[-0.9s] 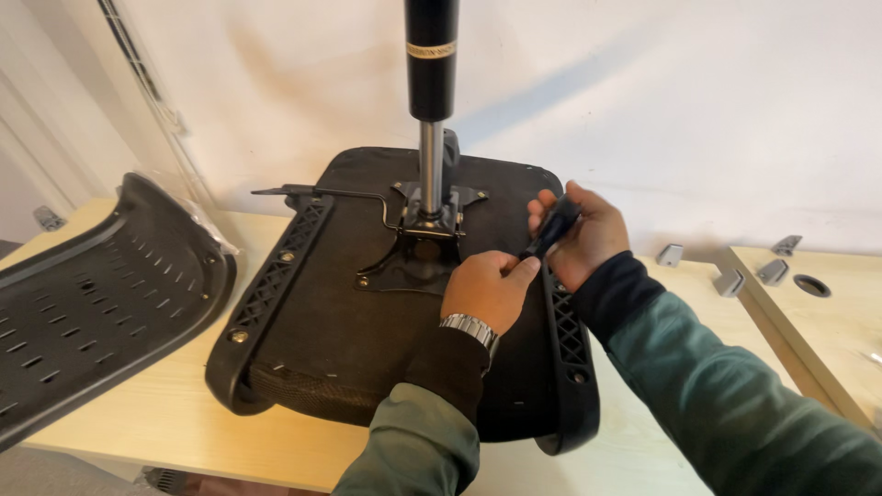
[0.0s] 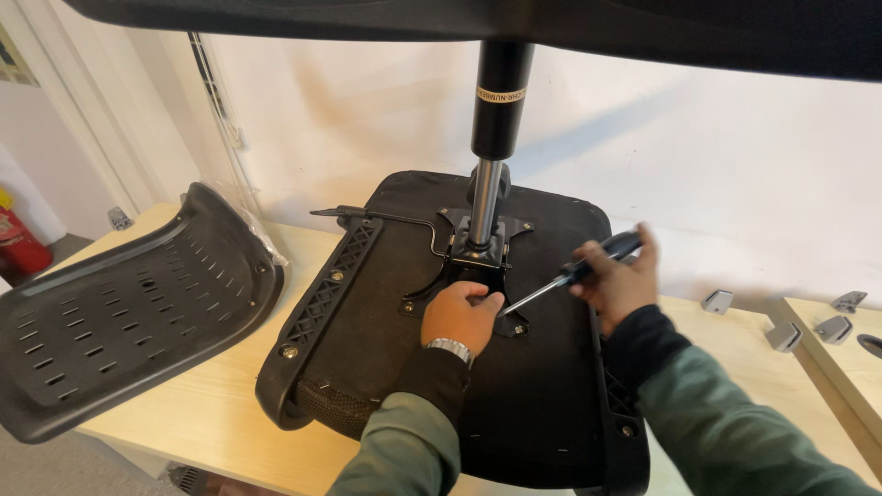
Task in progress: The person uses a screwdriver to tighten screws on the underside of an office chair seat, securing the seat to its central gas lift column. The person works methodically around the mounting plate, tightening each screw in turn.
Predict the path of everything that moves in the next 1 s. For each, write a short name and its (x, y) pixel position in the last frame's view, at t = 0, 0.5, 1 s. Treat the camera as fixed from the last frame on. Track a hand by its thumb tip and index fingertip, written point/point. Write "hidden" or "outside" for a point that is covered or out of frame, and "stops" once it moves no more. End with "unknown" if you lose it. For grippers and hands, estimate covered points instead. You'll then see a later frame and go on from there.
left hand: (499, 297)/(482, 293) (505, 335)/(494, 316) (506, 331)/(512, 323)
right hand: (592, 248)/(640, 225) (589, 246)/(647, 189) (578, 256)/(629, 216)

